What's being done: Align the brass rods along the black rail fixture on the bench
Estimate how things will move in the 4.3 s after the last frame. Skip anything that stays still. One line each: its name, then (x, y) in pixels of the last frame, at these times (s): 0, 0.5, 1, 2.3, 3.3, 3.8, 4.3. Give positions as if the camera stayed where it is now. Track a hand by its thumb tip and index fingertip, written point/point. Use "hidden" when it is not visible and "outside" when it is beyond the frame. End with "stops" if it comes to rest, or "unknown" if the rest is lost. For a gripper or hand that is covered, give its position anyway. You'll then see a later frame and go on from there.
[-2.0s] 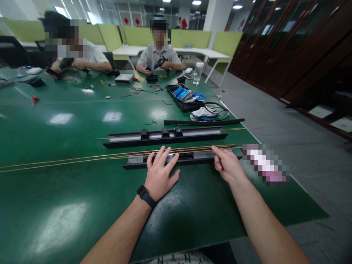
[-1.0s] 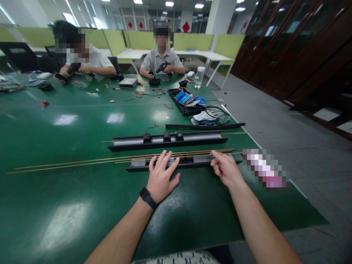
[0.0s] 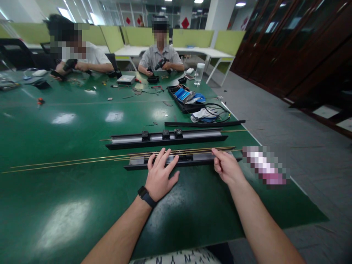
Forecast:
right hand: (212, 148)/(217, 155) (211, 149)/(217, 156) (211, 148)/(213, 152) (208, 146)/(206, 152) (211, 149)/(209, 153) (204, 149)/(202, 154) (207, 148)/(208, 152)

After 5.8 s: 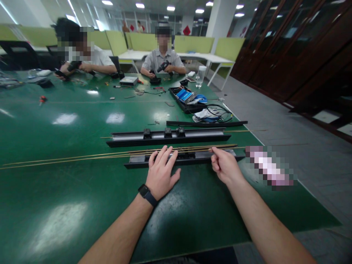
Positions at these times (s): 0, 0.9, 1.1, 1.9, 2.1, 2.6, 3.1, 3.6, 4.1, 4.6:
right hand: (212, 145)/(212, 150) (206, 146)/(205, 152) (211, 146)/(209, 151) (205, 147)/(203, 152) (210, 146)/(208, 151) (209, 146)/(208, 151) (208, 146)/(207, 152) stops

